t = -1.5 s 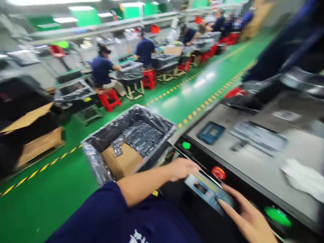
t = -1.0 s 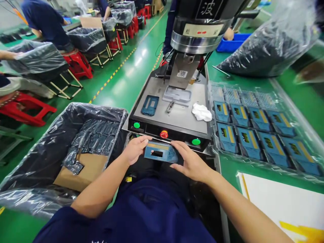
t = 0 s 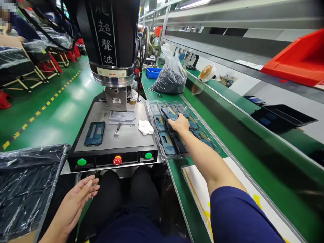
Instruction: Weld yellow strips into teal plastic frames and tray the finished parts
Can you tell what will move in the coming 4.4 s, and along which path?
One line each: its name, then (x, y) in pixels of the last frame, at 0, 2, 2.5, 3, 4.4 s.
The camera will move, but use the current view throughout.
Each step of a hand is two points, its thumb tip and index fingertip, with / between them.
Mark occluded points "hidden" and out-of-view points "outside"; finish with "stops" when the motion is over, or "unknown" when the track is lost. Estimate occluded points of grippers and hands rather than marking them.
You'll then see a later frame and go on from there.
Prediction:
teal plastic frame: (168, 117) (154, 107) stops
teal plastic frame: (95, 134) hidden hidden (121, 196) (123, 187)
right hand: (169, 119)/(177, 116) (240, 192)/(240, 188) (237, 188)/(235, 183) unknown

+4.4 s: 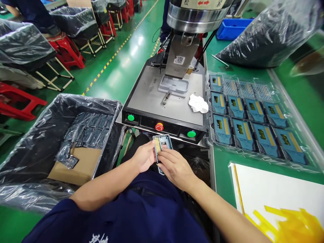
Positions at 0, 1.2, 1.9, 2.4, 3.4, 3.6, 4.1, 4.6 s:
teal plastic frame: (163, 151) (180, 85) (174, 83) stops
yellow strip: (157, 146) (175, 86) (170, 84) (173, 83) hidden hidden hidden hidden
left hand: (155, 141)/(163, 142) (130, 136)/(135, 135) (129, 135)/(132, 135) (141, 132)/(137, 120) (118, 134)/(110, 131) (117, 136)/(111, 135) stops
right hand: (159, 164)/(156, 159) (184, 91)/(184, 82) (178, 88)/(177, 83) (177, 124)/(181, 131) (184, 133)/(184, 141) (184, 133)/(184, 141) (186, 102)/(186, 107) (176, 88)/(183, 84)

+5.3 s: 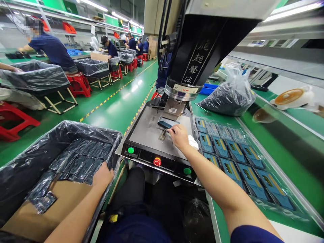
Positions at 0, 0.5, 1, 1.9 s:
teal plastic frame: (167, 126) (163, 179) (156, 188) (151, 187)
left hand: (112, 168)/(107, 167) (142, 168)/(139, 162) (155, 177)/(150, 177) (147, 173)/(144, 169)
right hand: (168, 128)/(170, 131) (166, 166)/(170, 174) (160, 182)/(160, 183) (157, 183)/(154, 179)

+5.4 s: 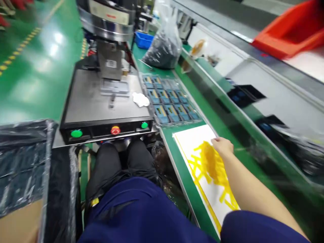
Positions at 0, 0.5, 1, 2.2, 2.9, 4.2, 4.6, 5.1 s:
black bin with plastic liner: (25, 182) (25, 182) outside outside outside outside outside outside
right hand: (213, 140)/(211, 142) (211, 142)/(209, 142) (136, 148)/(133, 147) (27, 190)/(48, 177) (32, 183)/(49, 177) (36, 180)/(50, 176) stops

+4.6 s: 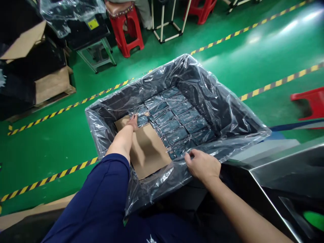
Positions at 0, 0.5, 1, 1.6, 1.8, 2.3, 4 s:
clear plastic bag: (140, 117) (138, 125) (140, 126) (139, 131) (141, 133) (145, 135) (143, 140)
dark teal plastic frame: hidden (143, 130) (142, 127) (140, 129) (143, 131) (148, 133) (147, 142)
dark teal plastic frame: hidden (135, 123) hidden hidden hidden hidden (136, 143)
left hand: (137, 129)/(137, 114) (139, 141)/(137, 126) (141, 138)/(134, 127) (141, 127)/(136, 126) (145, 134)/(139, 128) (151, 139)/(149, 125) (150, 128)/(144, 130)

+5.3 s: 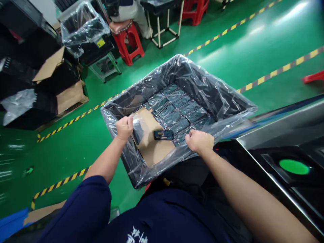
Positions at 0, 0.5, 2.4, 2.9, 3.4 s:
black bin with plastic liner: (172, 119) (173, 118) (165, 115) stops
clear plastic bag: (138, 127) (143, 130) (191, 129) stops
dark teal plastic frame: (137, 135) (148, 141) (140, 144) stops
bagged teal frames: (180, 137) (180, 137) (180, 137) (168, 137) (157, 137)
left hand: (135, 116)/(131, 126) (132, 118)/(126, 130) (176, 129)/(173, 131) unknown
right hand: (188, 133)/(190, 136) (187, 133)/(189, 136) (196, 133)/(195, 134) stops

